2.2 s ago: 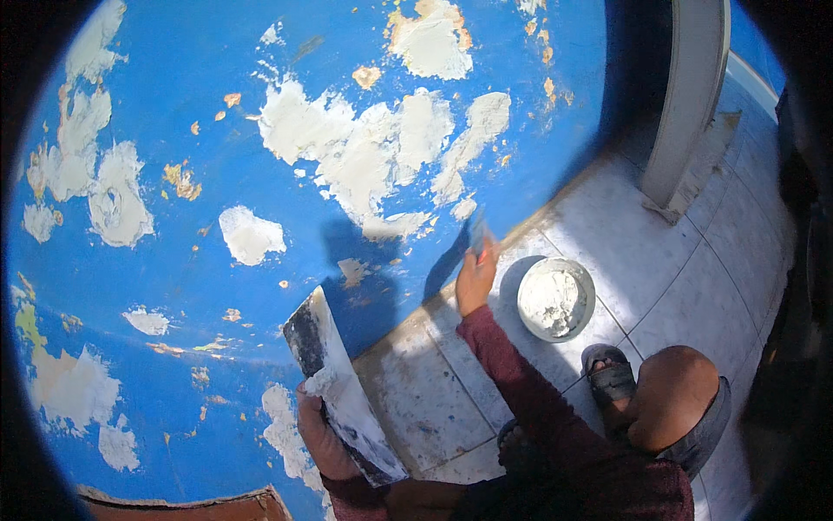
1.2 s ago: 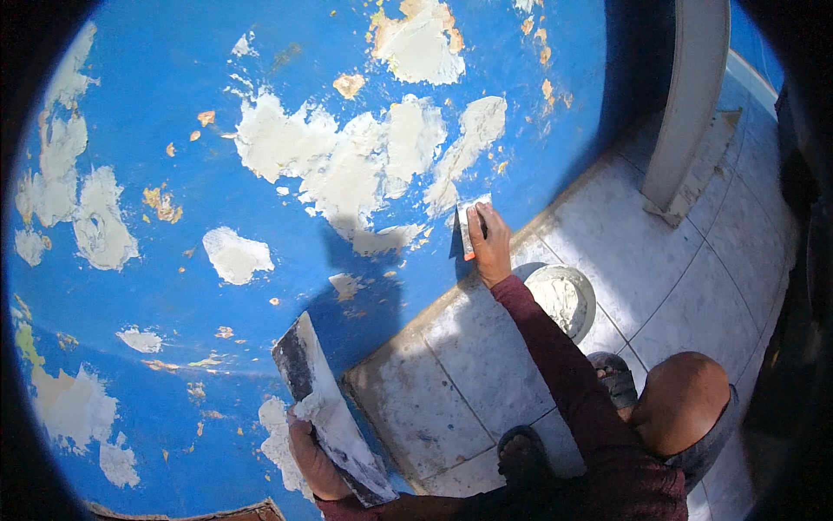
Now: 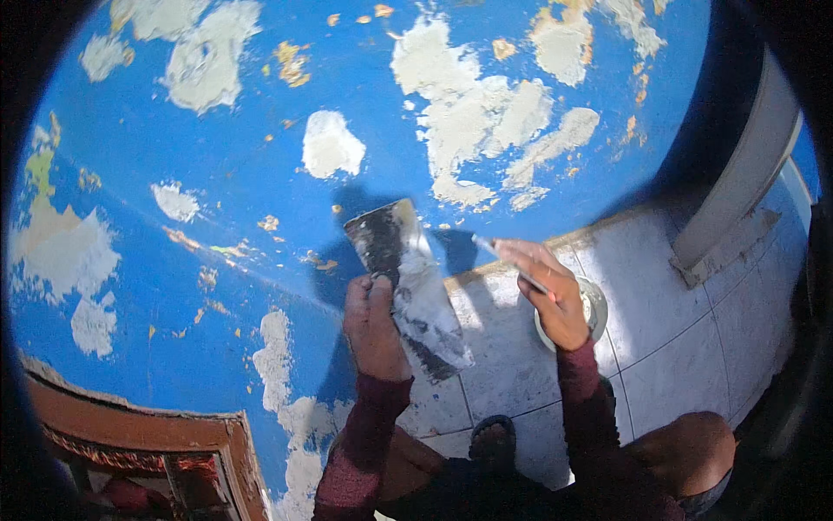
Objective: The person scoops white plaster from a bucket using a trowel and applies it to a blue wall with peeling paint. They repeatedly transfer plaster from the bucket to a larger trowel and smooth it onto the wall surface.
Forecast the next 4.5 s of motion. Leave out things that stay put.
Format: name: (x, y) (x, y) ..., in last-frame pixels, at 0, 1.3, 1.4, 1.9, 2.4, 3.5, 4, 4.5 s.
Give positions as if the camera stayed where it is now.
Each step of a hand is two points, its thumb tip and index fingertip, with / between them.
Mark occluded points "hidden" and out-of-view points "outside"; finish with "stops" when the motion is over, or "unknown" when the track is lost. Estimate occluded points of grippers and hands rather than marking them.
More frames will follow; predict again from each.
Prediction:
large rectangular metal trowel: (411, 289) (361, 301) (360, 303) (349, 308) stops
small orange-handled putty scraper: (510, 264) (506, 290) (504, 290) (502, 283) (490, 233) (486, 222) (453, 253) (459, 229)
left hand: (380, 284)/(388, 282) (328, 296)/(338, 290) (324, 298)/(334, 291) (313, 304)/(327, 293) (311, 307)/(329, 294) (312, 308)/(328, 289) (322, 305)/(335, 289) (319, 308)/(331, 292)
right hand: (518, 281)/(498, 252) (543, 279)/(506, 270) (539, 281)/(502, 271) (531, 282)/(499, 267) (472, 255)/(497, 219) (476, 231)/(491, 217) (435, 269)/(461, 233) (438, 245)/(468, 216)

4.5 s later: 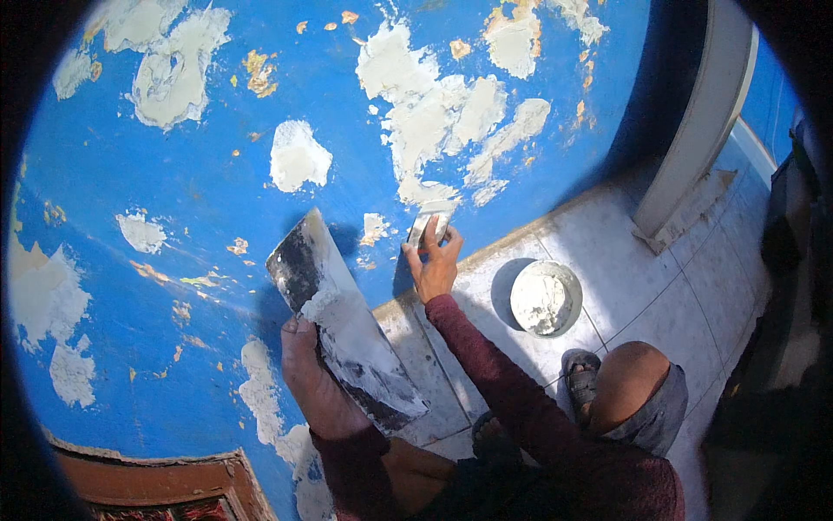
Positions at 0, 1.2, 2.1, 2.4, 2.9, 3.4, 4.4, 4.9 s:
large rectangular metal trowel: (341, 322) (348, 313) (294, 310) (327, 286) (362, 302) (380, 265) (330, 304) (312, 309)
small orange-handled putty scraper: (427, 231) (432, 252) (459, 215) (423, 243) (454, 214) stops
left hand: (304, 322)/(315, 304) (309, 311)/(321, 291) (260, 324)/(268, 308) (284, 301)/(294, 285) (310, 314)/(318, 296) (333, 275)/(334, 274) (279, 304)/(287, 288) (262, 316)/(271, 298)
right hand: (407, 249)/(434, 216) (416, 268)/(436, 238) (452, 215)/(468, 209) (415, 251)/(438, 223) (442, 231)/(460, 201) (449, 228)/(465, 192) (455, 238)/(464, 203) (457, 236)/(463, 200)

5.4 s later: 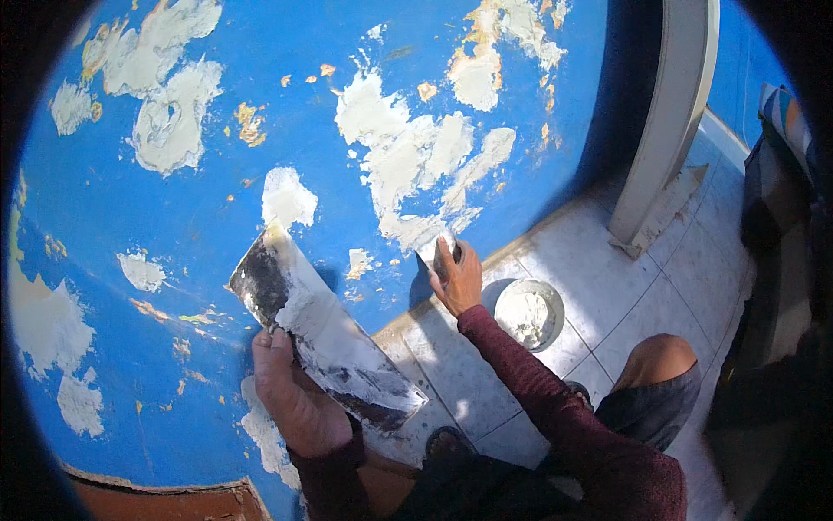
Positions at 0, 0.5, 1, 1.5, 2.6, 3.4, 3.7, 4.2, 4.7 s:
large rectangular metal trowel: (321, 330) (323, 332) (336, 320) (333, 328) (347, 321) (398, 307) (402, 307) (411, 291) (405, 288)
small orange-handled putty scraper: (439, 251) (466, 226) (462, 240) (463, 232) (485, 246) (504, 228) (494, 207) (493, 230) (462, 271)
left hand: (276, 335)/(287, 312) (274, 334)/(285, 309) (292, 322)/(303, 304) (289, 331)/(302, 312) (311, 318)/(322, 306) (366, 307)/(366, 298) (372, 307)/(371, 299) (388, 291)/(387, 293) (379, 291)/(382, 286)
right hand: (436, 272)/(444, 237) (459, 244)/(474, 214) (454, 256)/(470, 228) (452, 242)/(473, 216) (477, 260)/(495, 232) (492, 241)/(506, 215) (485, 227)/(498, 197) (524, 260)/(496, 216) (499, 306)/(459, 262)

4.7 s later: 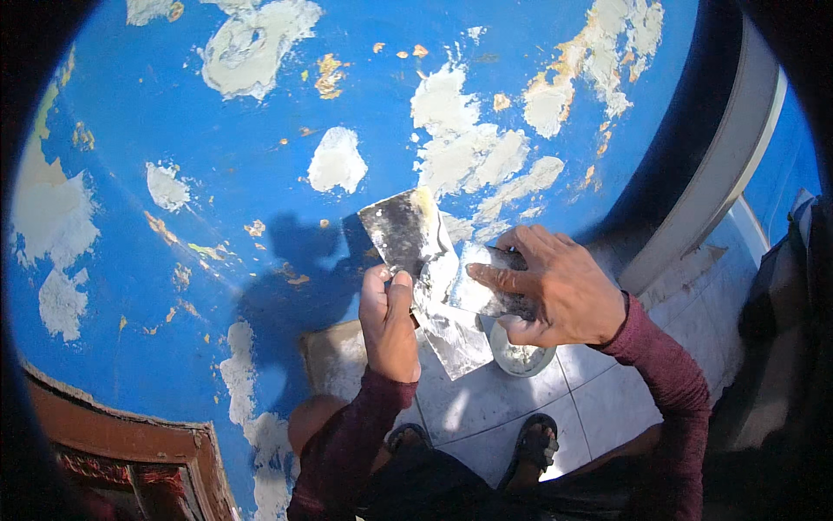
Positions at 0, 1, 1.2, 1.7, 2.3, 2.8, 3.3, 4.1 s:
large rectangular metal trowel: (427, 280) (415, 301) (424, 304) (399, 316) (407, 305) (391, 307) (395, 309) (401, 307)
small orange-handled putty scraper: (489, 280) (551, 262) (571, 253) (525, 224) (497, 248) (527, 257) (529, 229) (533, 222)
left hand: (402, 276)/(405, 273) (391, 286)/(401, 283) (397, 291)/(404, 283) (380, 298)/(386, 290) (378, 297)/(383, 290) (367, 298)/(370, 291) (371, 301)/(377, 295) (377, 297)/(380, 294)
right hand: (514, 321)/(488, 271) (566, 283)/(548, 250) (573, 248)/(562, 245) (527, 226)/(533, 221) (493, 249)/(504, 242) (547, 255)/(529, 248) (517, 242)/(533, 224) (526, 239)/(547, 212)

